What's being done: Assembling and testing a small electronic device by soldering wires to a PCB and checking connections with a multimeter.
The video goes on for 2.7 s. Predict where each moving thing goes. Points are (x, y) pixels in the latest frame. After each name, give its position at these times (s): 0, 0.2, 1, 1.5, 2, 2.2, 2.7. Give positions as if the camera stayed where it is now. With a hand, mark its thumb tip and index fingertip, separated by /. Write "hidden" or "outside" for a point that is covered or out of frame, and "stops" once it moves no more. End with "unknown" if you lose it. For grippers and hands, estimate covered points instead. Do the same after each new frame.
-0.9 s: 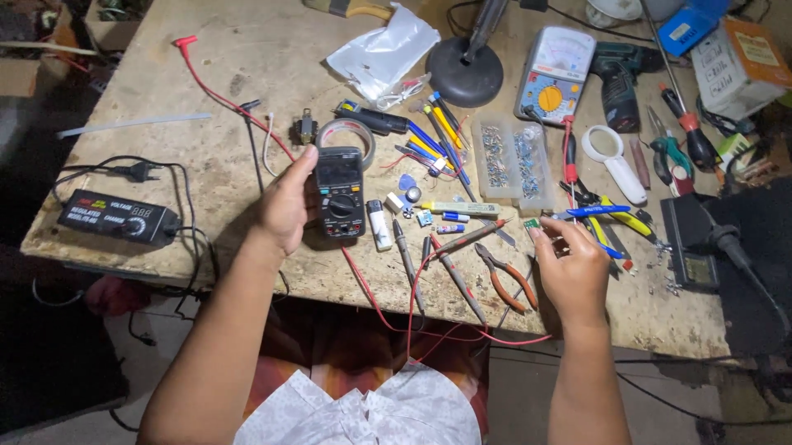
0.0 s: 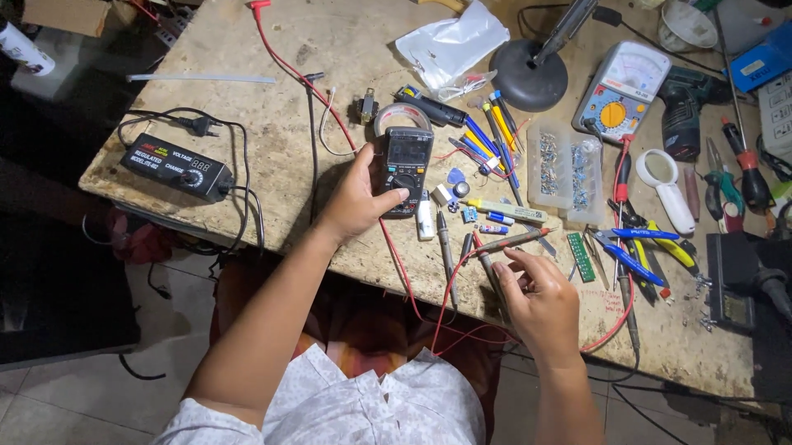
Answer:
red test lead with probe: (398, 262) (398, 262) (391, 251) (387, 302) (391, 299) (386, 284) (385, 299)
black test lead with probe: (313, 210) (313, 210) (313, 210) (313, 210) (313, 210) (296, 265) (313, 244)
left hand: (409, 194)/(394, 139) (392, 201)/(362, 147) (403, 292)/(413, 282) (414, 386)/(420, 377) (333, 142)/(308, 121) (333, 130)/(301, 92) (321, 109)/(327, 108)
right hand: (496, 264)/(504, 251) (483, 273)/(494, 257) (499, 294)/(504, 273) (484, 313)/(487, 288) (418, 375)/(408, 351) (410, 323)/(409, 305) (350, 235)/(356, 235)

